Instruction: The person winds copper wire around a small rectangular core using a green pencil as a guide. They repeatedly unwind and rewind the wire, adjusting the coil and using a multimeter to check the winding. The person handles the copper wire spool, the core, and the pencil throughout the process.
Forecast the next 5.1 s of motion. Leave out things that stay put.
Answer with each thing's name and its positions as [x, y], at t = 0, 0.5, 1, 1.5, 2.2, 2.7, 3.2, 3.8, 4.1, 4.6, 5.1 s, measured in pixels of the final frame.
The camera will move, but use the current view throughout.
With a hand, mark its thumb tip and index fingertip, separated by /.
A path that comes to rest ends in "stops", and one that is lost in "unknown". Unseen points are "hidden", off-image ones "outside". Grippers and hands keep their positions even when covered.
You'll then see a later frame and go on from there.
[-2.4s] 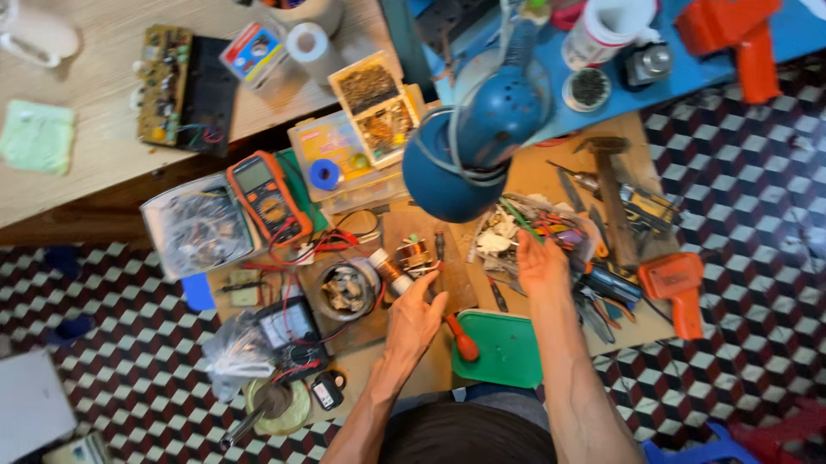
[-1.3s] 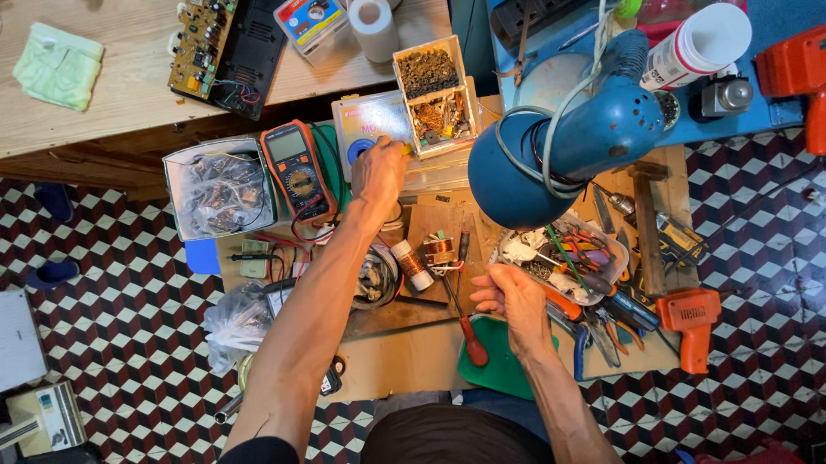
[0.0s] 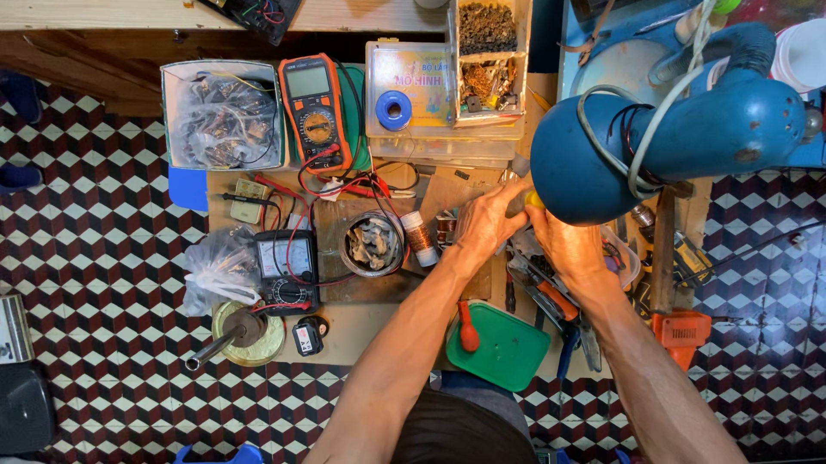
white tube spool of copper wire: [418, 238] [418, 238] [418, 238] [418, 238] [418, 238] [417, 234] [427, 243] [408, 231] [443, 235] [508, 248] [507, 244]
left hand: [525, 216]/[532, 181] [527, 214]/[526, 182] [526, 218]/[524, 180] [524, 218]/[520, 182] [527, 219]/[524, 176] [431, 252]/[420, 250] [438, 252]/[428, 244] [411, 255]/[404, 235] [449, 262]/[430, 235] [465, 275]/[435, 223] [461, 243]/[450, 206]
right hand: [530, 209]/[537, 194] [521, 203]/[537, 189] [522, 200]/[549, 202] [522, 202]/[538, 188] [522, 205]/[540, 201] [517, 321]/[542, 293] [503, 360]/[517, 331] [465, 307]/[472, 287] [484, 266]/[476, 256] [497, 250]/[499, 236] [502, 244]/[500, 227]

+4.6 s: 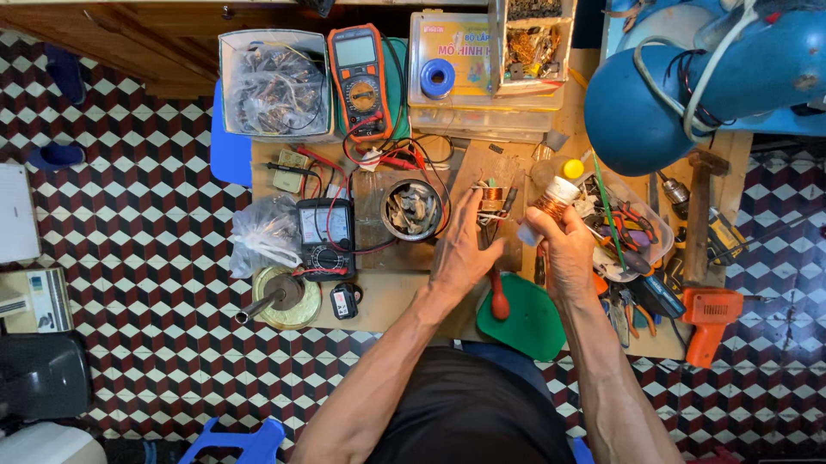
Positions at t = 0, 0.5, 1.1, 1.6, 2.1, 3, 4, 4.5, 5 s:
white tube spool of copper wire: [549, 210] [547, 208] [574, 211] [574, 212] [578, 215] [599, 280] [658, 325] [672, 327] [687, 335]
small rectangular core with copper winding: [490, 200] [491, 199] [491, 201] [508, 199] [489, 205] [508, 245] [572, 266] [555, 262] [568, 260]
screwdriver with rounded red handle: [498, 298] [498, 298] [495, 295] [499, 298] [498, 297] [516, 322] [527, 325] [526, 304] [529, 298]
left hand: [501, 242]/[475, 190] [496, 215]/[487, 178] [495, 215]/[486, 188] [512, 219]/[505, 191] [485, 214]/[482, 185] [511, 253]/[502, 228] [546, 277]/[569, 261] [533, 315]/[520, 297] [539, 308]/[525, 293]
right hand: [536, 214]/[537, 203] [541, 210]/[538, 196] [569, 215]/[562, 201] [570, 214]/[562, 198] [575, 220]/[565, 199] [589, 283]/[580, 263] [646, 326]/[635, 304] [659, 328]/[652, 303] [673, 337]/[667, 312]

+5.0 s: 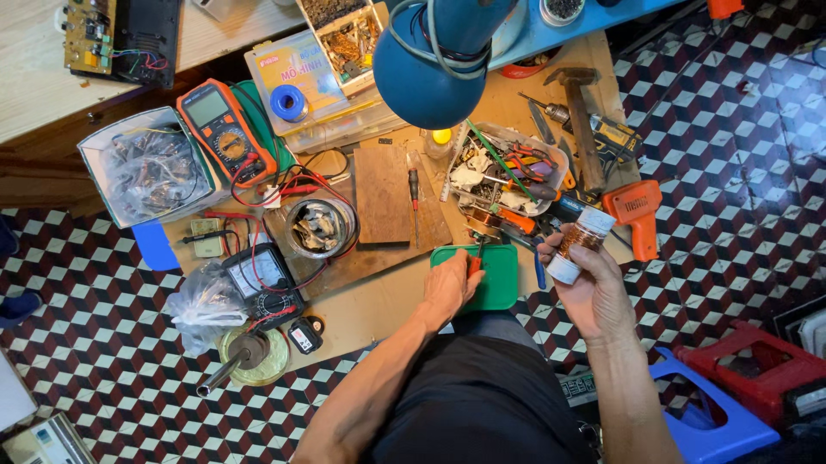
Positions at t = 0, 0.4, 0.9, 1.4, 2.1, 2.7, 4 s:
white tube spool of copper wire: [580, 245] [584, 244] [586, 239] [597, 228] [605, 218] [598, 230] [584, 250]
screwdriver with rounded red handle: [474, 268] [473, 283] [473, 283] [473, 283] [473, 283] [475, 288] hidden
green plastic lid: [479, 277] [474, 276] [489, 276] [492, 274] [492, 274] [501, 273] [523, 331]
left hand: [482, 274]/[466, 265] [447, 286]/[434, 254] [444, 276]/[443, 267] [444, 213]/[441, 197] [450, 193]/[446, 201] [487, 259]/[469, 251] [576, 286]/[555, 262]
right hand: [576, 251]/[568, 231] [581, 249]/[573, 227] [579, 245]/[571, 223] [592, 233]/[586, 210] [601, 223]/[595, 201] [593, 238]/[578, 215] [606, 255]/[557, 253]

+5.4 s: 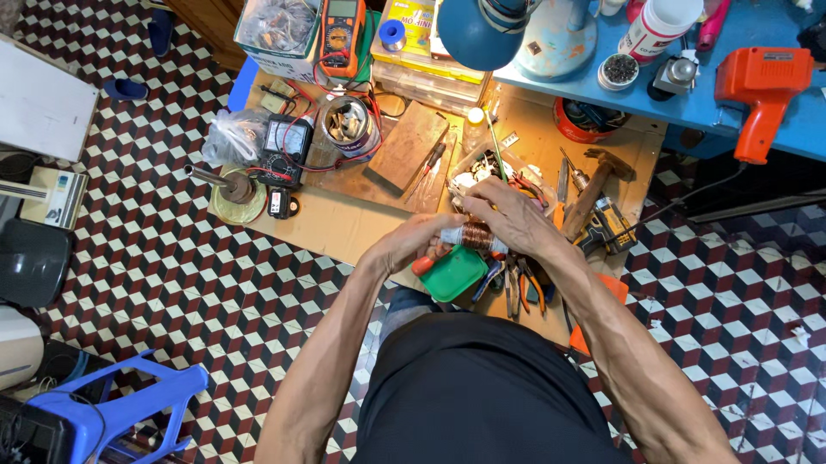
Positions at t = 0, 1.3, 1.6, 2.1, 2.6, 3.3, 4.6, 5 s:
white tube spool of copper wire: [475, 237] [491, 209] [488, 210] [498, 201] [508, 188] [497, 189] [542, 175] [555, 165]
left hand: [459, 220]/[457, 240] [439, 262]/[430, 254] [479, 247]/[454, 210] [473, 227]/[458, 200] [474, 233]/[458, 206] [476, 226]/[474, 213] [487, 228]/[494, 222] [493, 227]/[503, 223]
right hand: [470, 205]/[469, 202] [482, 232]/[496, 198] [479, 232]/[492, 195] [484, 222]/[497, 185] [495, 210]/[507, 172] [485, 215]/[499, 175] [527, 199]/[545, 159] [540, 188]/[554, 152]

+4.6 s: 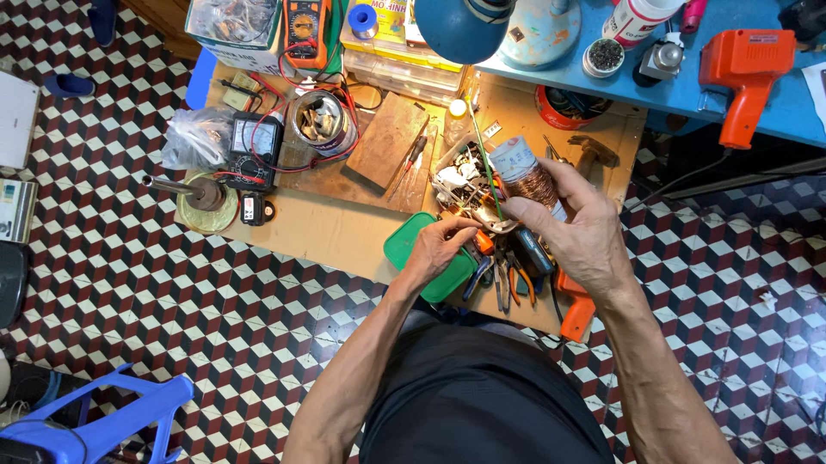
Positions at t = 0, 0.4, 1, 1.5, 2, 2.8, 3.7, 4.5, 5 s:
white tube spool of copper wire: [529, 182] [542, 171] [553, 166] [558, 168] [560, 170] [551, 164] [570, 184] [547, 185] [514, 170]
left hand: [472, 233]/[480, 226] [479, 232]/[488, 228] [488, 236]/[498, 234] [483, 243]/[490, 239] [493, 241]/[490, 214] [457, 243]/[454, 223] [460, 240]/[439, 209] [410, 230]/[422, 218] [419, 191]/[415, 169]
right hand: [514, 207]/[531, 164] [528, 197]/[540, 157] [539, 188]/[551, 153] [547, 194]/[557, 159] [548, 196]/[557, 158] [540, 191]/[549, 155] [560, 207]/[566, 167] [536, 205]/[545, 174] [499, 194]/[513, 155]

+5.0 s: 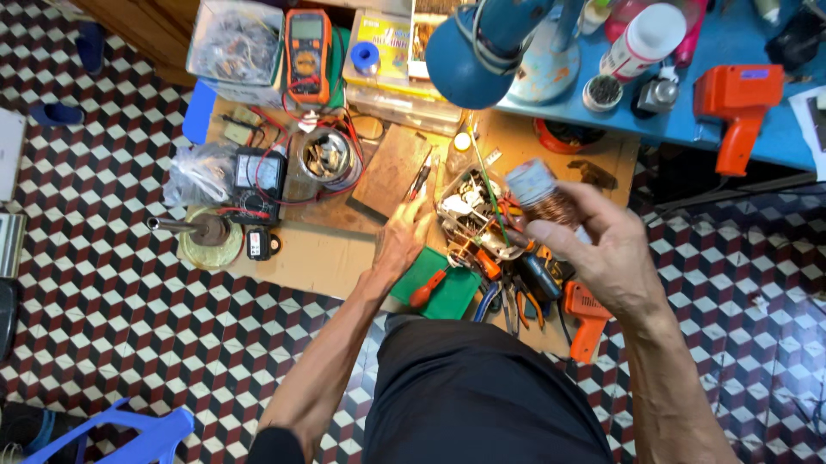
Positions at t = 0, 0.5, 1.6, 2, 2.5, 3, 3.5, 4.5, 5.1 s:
white tube spool of copper wire: [545, 202] [467, 204] [438, 203] [445, 233] [449, 229] [453, 230] [457, 228] [413, 198] [402, 188]
left hand: [432, 216]/[427, 194] [446, 213]/[449, 193] [421, 213]/[420, 200] [449, 243]/[429, 219] [452, 242]/[452, 216] [458, 250]/[451, 214] [461, 248]/[453, 212] [416, 215]/[412, 187] [398, 200]/[406, 181]
right hand: [535, 227]/[540, 187] [471, 228]/[466, 189] [465, 237]/[457, 238] [462, 252]/[468, 264] [467, 247]/[470, 264] [469, 246]/[462, 251] [473, 243]/[467, 246] [448, 265]/[460, 281] [457, 268]/[475, 268]

